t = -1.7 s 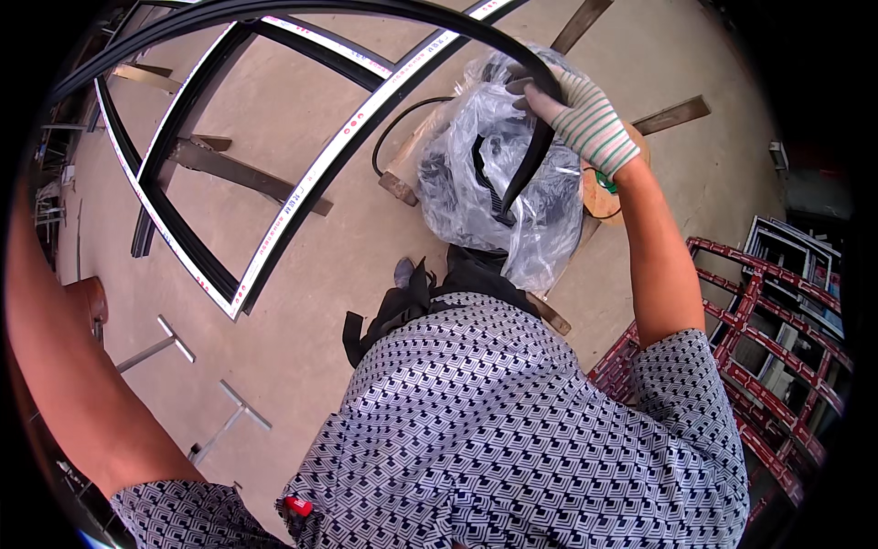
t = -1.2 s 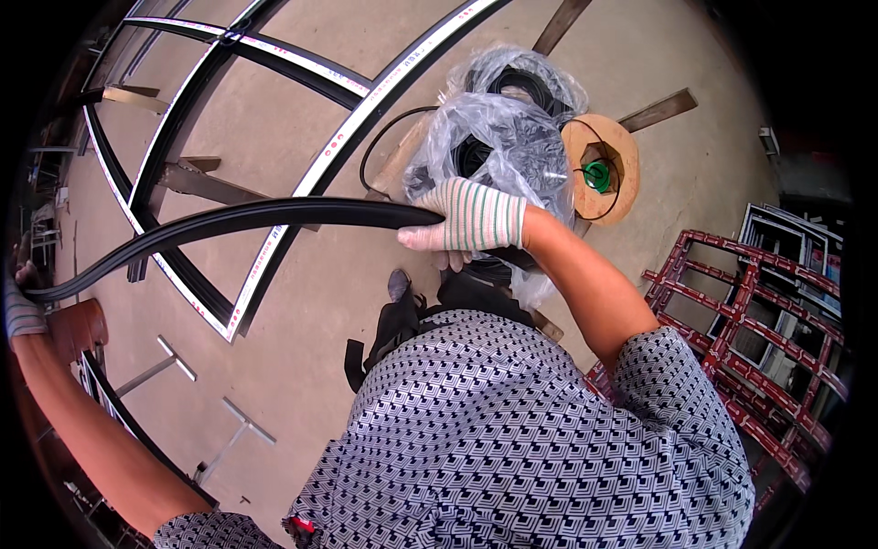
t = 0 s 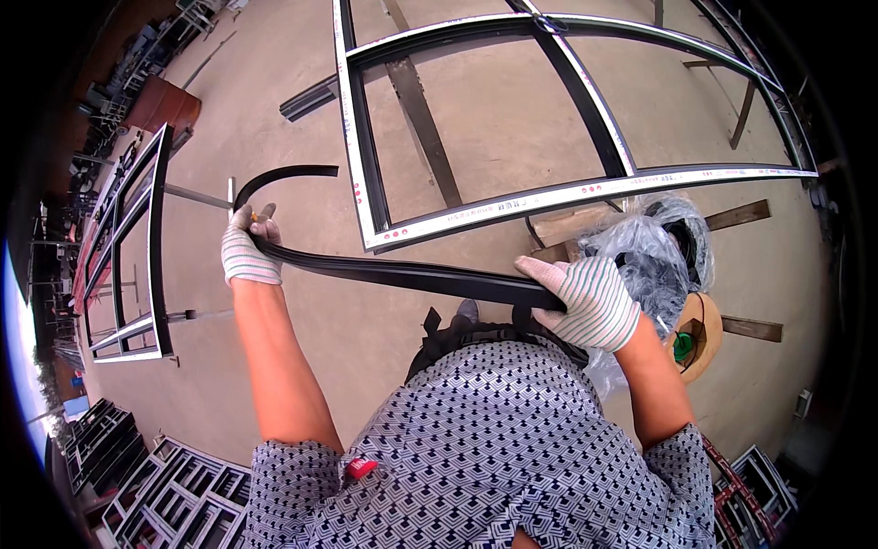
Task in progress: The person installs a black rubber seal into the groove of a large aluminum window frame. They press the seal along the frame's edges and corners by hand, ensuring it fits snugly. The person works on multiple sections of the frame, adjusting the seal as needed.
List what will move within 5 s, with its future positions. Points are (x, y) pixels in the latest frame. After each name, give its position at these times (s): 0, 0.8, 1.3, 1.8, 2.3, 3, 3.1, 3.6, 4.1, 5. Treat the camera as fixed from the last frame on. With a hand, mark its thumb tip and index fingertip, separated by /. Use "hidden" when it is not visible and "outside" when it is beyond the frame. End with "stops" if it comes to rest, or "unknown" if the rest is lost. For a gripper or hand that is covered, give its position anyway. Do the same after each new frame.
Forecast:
black rubber seal strip: (405, 274) (494, 222) (554, 244) (541, 273) (521, 286) (591, 214) (589, 212) (471, 217) (467, 231) (488, 168)
cigarette: (255, 215) (320, 232) (431, 263) (453, 458) (483, 473) (398, 235) hidden hidden hidden hidden
left hand: (243, 205)/(253, 207) (353, 311)/(355, 311) (448, 341)/(441, 239) outside outside (410, 242)/(437, 259) (369, 190)/(409, 215) (321, 78)/(330, 89) (248, 154)/(274, 142) (303, 152)/(341, 128)
right hand: (538, 303)/(520, 258) (558, 228)/(546, 198) (599, 251)/(601, 227) (571, 279)/(579, 258) (545, 295)/(547, 267) (479, 175)/(488, 150) (472, 165)/(495, 142) (530, 284)/(534, 253) (607, 309)/(614, 299) (600, 252)/(593, 256)

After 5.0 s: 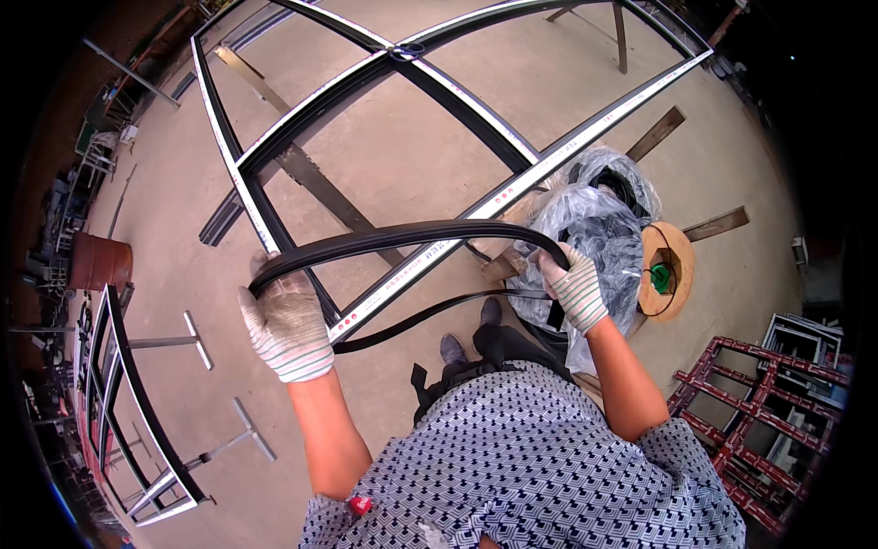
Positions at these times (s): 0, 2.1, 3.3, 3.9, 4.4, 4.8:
black rubber seal strip: (405, 233) (534, 106) (476, 187) (431, 242) (414, 218) (471, 204)
right hand: (541, 254)/(536, 260) (555, 161)/(551, 171) (511, 192)/(521, 194) (502, 180)/(510, 183) (512, 193)/(521, 196) (523, 202)/(530, 202)

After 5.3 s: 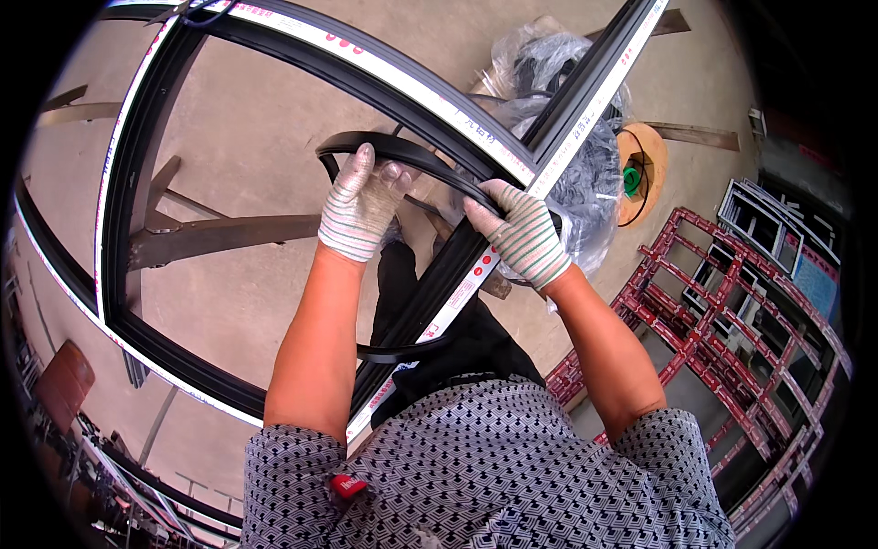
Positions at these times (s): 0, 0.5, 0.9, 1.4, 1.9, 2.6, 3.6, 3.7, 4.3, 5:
black rubber seal strip: (391, 145) (392, 136) (320, 125) (323, 136) (322, 150) (313, 154) (306, 159) (305, 160) (295, 162) (364, 273)
left hand: (358, 145)/(387, 133) (363, 121)/(373, 119) (375, 110)/(373, 113) (374, 116)/(369, 120) (366, 128)/(363, 131) (372, 129)/(372, 128) (376, 126)/(378, 124) (378, 126)/(380, 124) (365, 124)/(369, 127) (439, 163)/(466, 117)
right hand: (467, 207)/(471, 203) (464, 196)/(469, 171) (539, 186)/(547, 158) (528, 196)/(547, 156) (490, 183)/(515, 121) (496, 180)/(511, 121) (492, 171)/(511, 120) (492, 171)/(511, 120) (486, 169)/(501, 130) (468, 171)/(478, 121)

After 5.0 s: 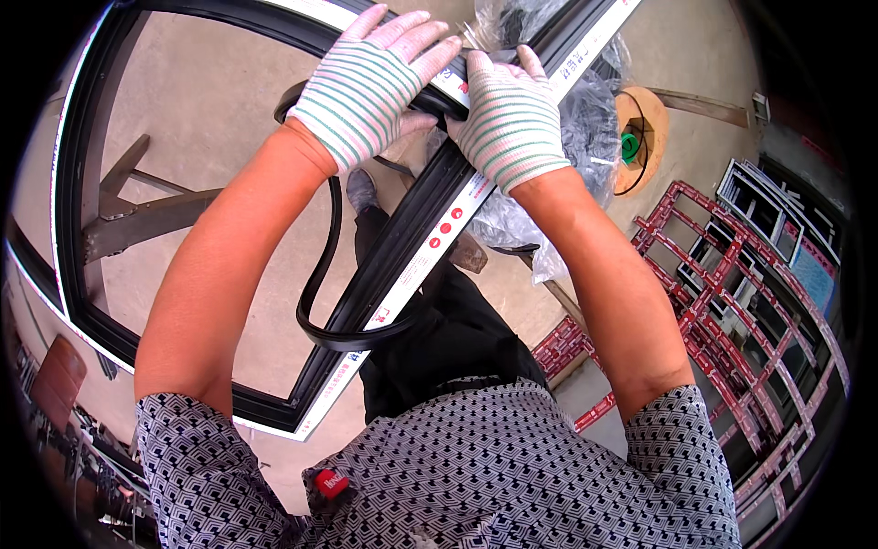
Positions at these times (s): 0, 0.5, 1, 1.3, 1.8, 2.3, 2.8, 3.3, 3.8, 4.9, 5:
black rubber seal strip: (333, 226) (325, 220) (330, 227) (324, 225) (324, 228) (315, 231) (322, 226) (322, 218) (320, 228) (316, 222) (316, 220)
left hand: (422, 100)/(453, 47) (448, 83)/(472, 54) (469, 82)/(476, 67) (470, 82)/(474, 66) (469, 84)/(462, 68) (428, 91)/(441, 60) (425, 81)/(423, 68) (427, 74)/(440, 53) (416, 88)/(447, 44) (412, 99)/(427, 38) (410, 100)/(434, 34)
right hand: (456, 112)/(469, 57) (510, 50)/(512, 44) (501, 37)/(509, 51) (500, 39)/(508, 54) (494, 37)/(504, 53) (491, 39)/(496, 40) (491, 44)/(497, 45) (499, 48)/(510, 51) (504, 48)/(513, 52) (518, 47)/(521, 53) (518, 48)/(523, 54)

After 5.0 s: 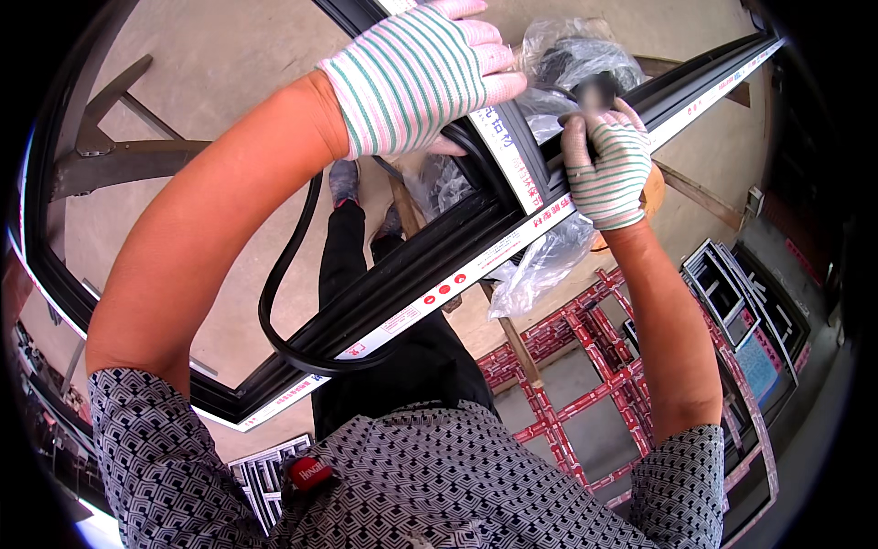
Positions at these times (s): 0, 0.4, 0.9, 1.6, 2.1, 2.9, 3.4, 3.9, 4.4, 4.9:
black rubber seal strip: (307, 213) (305, 214) (300, 215) (323, 101) stops
cigarette: hidden hidden hidden hidden outside outside outside (139, 431) (193, 340) hidden
left hand: (460, 142)/(516, 88) (455, 138)/(522, 76) (401, 107)/(449, 18) (230, 249)/(250, 204) unknown
right hand: (574, 120)/(574, 125) (578, 125)/(579, 134) (581, 123)/(585, 139) (584, 116)/(585, 129) (571, 76)/(577, 84) (482, 165)/(500, 132) (384, 189)/(404, 186) (378, 206)/(401, 191) (377, 202)/(403, 190) (380, 187)/(403, 178)

